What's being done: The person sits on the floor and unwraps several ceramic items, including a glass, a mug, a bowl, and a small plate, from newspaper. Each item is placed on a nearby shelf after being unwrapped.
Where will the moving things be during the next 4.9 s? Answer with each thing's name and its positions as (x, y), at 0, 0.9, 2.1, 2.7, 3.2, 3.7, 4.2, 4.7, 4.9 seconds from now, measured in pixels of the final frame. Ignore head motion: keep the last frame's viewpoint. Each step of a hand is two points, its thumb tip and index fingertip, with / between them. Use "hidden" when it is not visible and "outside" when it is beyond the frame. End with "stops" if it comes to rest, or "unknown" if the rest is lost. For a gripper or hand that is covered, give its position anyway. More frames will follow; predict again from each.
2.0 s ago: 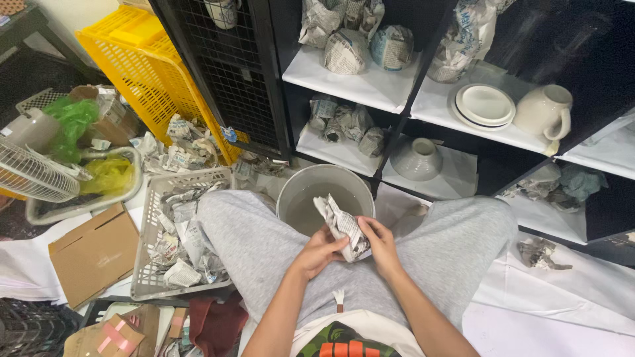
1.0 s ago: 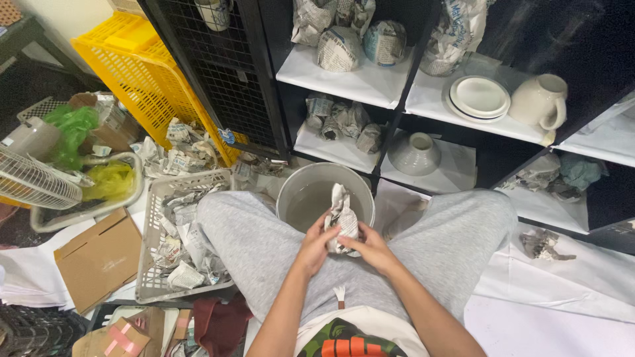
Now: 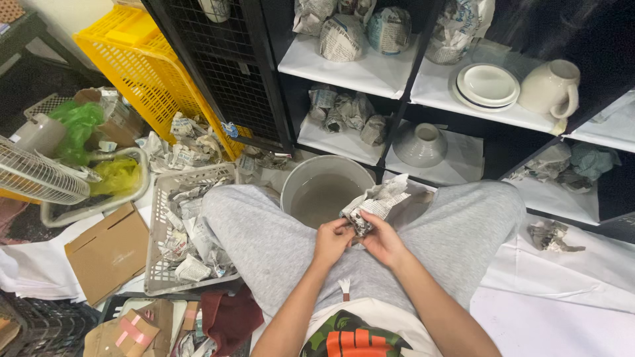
newspaper sheet with blue print: (373, 203) (366, 200) (367, 201) (366, 198) (362, 198) (356, 196) stops
left hand: (355, 229)/(355, 222) (317, 206)/(325, 205) (348, 224)/(348, 223) (357, 231)/(356, 221) (354, 226)/(352, 219) (351, 230)/(351, 238) (337, 234)/(337, 234) (339, 230)/(337, 232) (343, 231)/(339, 234)

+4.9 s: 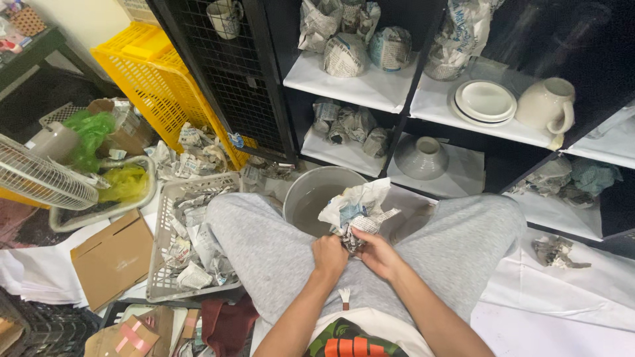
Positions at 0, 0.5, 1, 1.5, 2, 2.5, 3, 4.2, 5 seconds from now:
newspaper sheet with blue print: (356, 210) (352, 209) (352, 210) (350, 209) (360, 208) (368, 211) (356, 213) (346, 255) (338, 249)
left hand: (344, 241)/(340, 244) (346, 245)/(342, 247) (350, 246)/(343, 247) (348, 249)/(345, 253) (352, 239)/(350, 233) (354, 251)/(353, 243) (343, 242)/(349, 240) (329, 225)/(338, 224) (317, 222)/(328, 219)
right hand: (357, 229)/(349, 228) (355, 228)/(346, 231) (355, 227)/(349, 226) (356, 225)/(347, 227) (379, 213)/(364, 212) (393, 211)/(373, 206) (383, 219)/(373, 211) (351, 245)/(358, 225) (352, 242)/(371, 212)

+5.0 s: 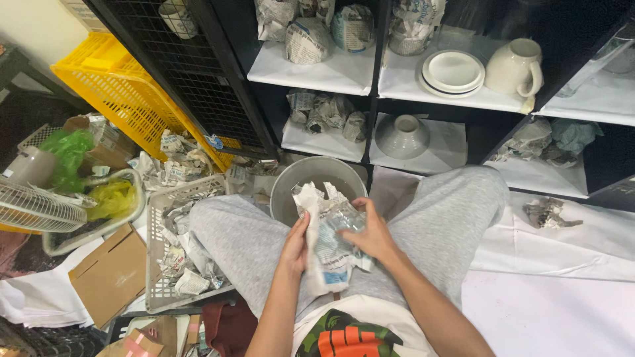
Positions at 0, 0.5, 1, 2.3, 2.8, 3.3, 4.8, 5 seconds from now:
newspaper sheet with blue print: (328, 241) (332, 240) (346, 243) (339, 255) (335, 254) (324, 234) (330, 196) (328, 197)
clear drinking glass: (346, 224) (364, 212) (418, 174) (454, 138) (457, 131) stops
left hand: (305, 216)/(316, 211) (314, 217)/(323, 215) (327, 218)/(336, 218) (321, 226)/(328, 229) (316, 225)/(321, 222) (275, 216)/(294, 209) (296, 223)/(302, 220) (294, 221)/(294, 214)
right hand: (340, 233)/(357, 201) (364, 206)/(359, 208) (432, 161)/(415, 169) (467, 148)/(462, 140) (425, 154)/(424, 149) (361, 220)/(375, 193) (384, 202)/(380, 204) (381, 205)/(385, 194)

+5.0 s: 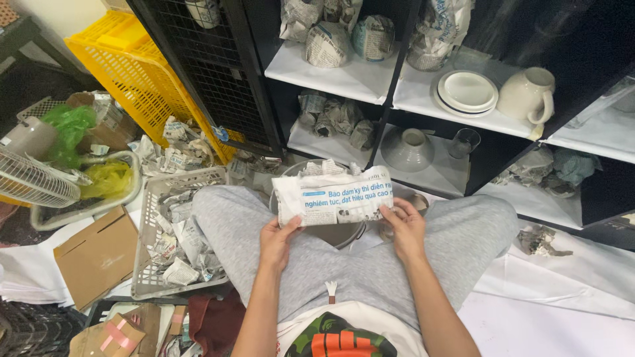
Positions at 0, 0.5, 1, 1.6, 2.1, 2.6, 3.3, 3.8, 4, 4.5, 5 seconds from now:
newspaper sheet with blue print: (332, 196) (318, 199) (306, 197) (360, 203) (350, 209) (345, 213) (352, 233) (353, 240) (339, 227) (340, 236) (337, 229)
left hand: (297, 217)/(297, 210) (320, 216)/(325, 208) (309, 212)/(314, 202) (341, 226)/(350, 227) (326, 220)/(332, 216) (337, 234)/(328, 210) (336, 237)/(334, 232) (353, 264)/(359, 239) (343, 249)/(334, 215) (339, 240)/(338, 237) (335, 238)/(335, 229)
right hand: (384, 209)/(389, 199) (368, 212)/(373, 198) (356, 214)/(365, 205) (368, 212)/(364, 206) (366, 212)/(360, 207) (356, 221)/(361, 206) (365, 232)/(366, 224) (358, 228)/(363, 206) (352, 237)/(353, 205) (347, 243)/(350, 235) (347, 238)/(349, 234)

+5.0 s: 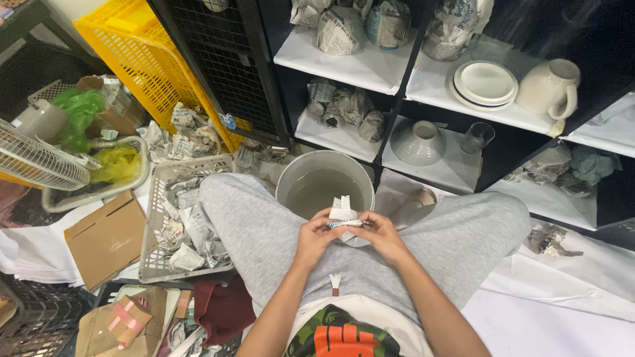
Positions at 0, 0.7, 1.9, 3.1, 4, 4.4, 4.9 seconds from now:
newspaper sheet with blue print: (344, 221) (352, 223) (271, 248) (220, 246) hidden hidden hidden
left hand: (342, 230)/(342, 220) (347, 230)/(350, 223) (260, 254)/(266, 246) (230, 257)/(234, 255) (315, 198)/(314, 187) (330, 210)/(326, 196) (329, 225)/(328, 212)
right hand: (354, 230)/(356, 226) (356, 216)/(356, 215) (280, 250)/(280, 238) (245, 255)/(240, 251) (317, 208)/(312, 201) (339, 182)/(351, 168) (348, 135)/(369, 116)

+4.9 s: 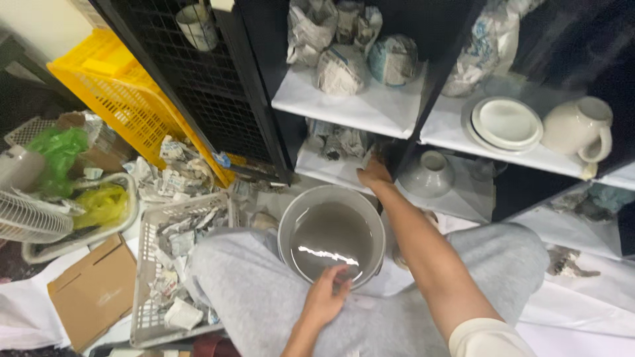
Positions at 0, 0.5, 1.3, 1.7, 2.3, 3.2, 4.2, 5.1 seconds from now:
small newspaper-wrapped bundle: (378, 152) (379, 154) (359, 191) (369, 263) (374, 306) (371, 281) (372, 296) (391, 302)
left hand: (348, 285)/(345, 268) (350, 285)/(347, 269) (343, 275)/(340, 260) (348, 281)/(341, 271) (357, 289)/(353, 278) (326, 271)/(329, 267) (356, 277)/(352, 279) (357, 325)/(349, 321)
right hand: (356, 170)/(377, 149) (361, 178)/(373, 158) (365, 189)/(360, 177) (388, 247)/(370, 236) (369, 277)/(358, 270) (403, 251)/(379, 257) (378, 276)/(379, 252) (419, 252)/(402, 241)

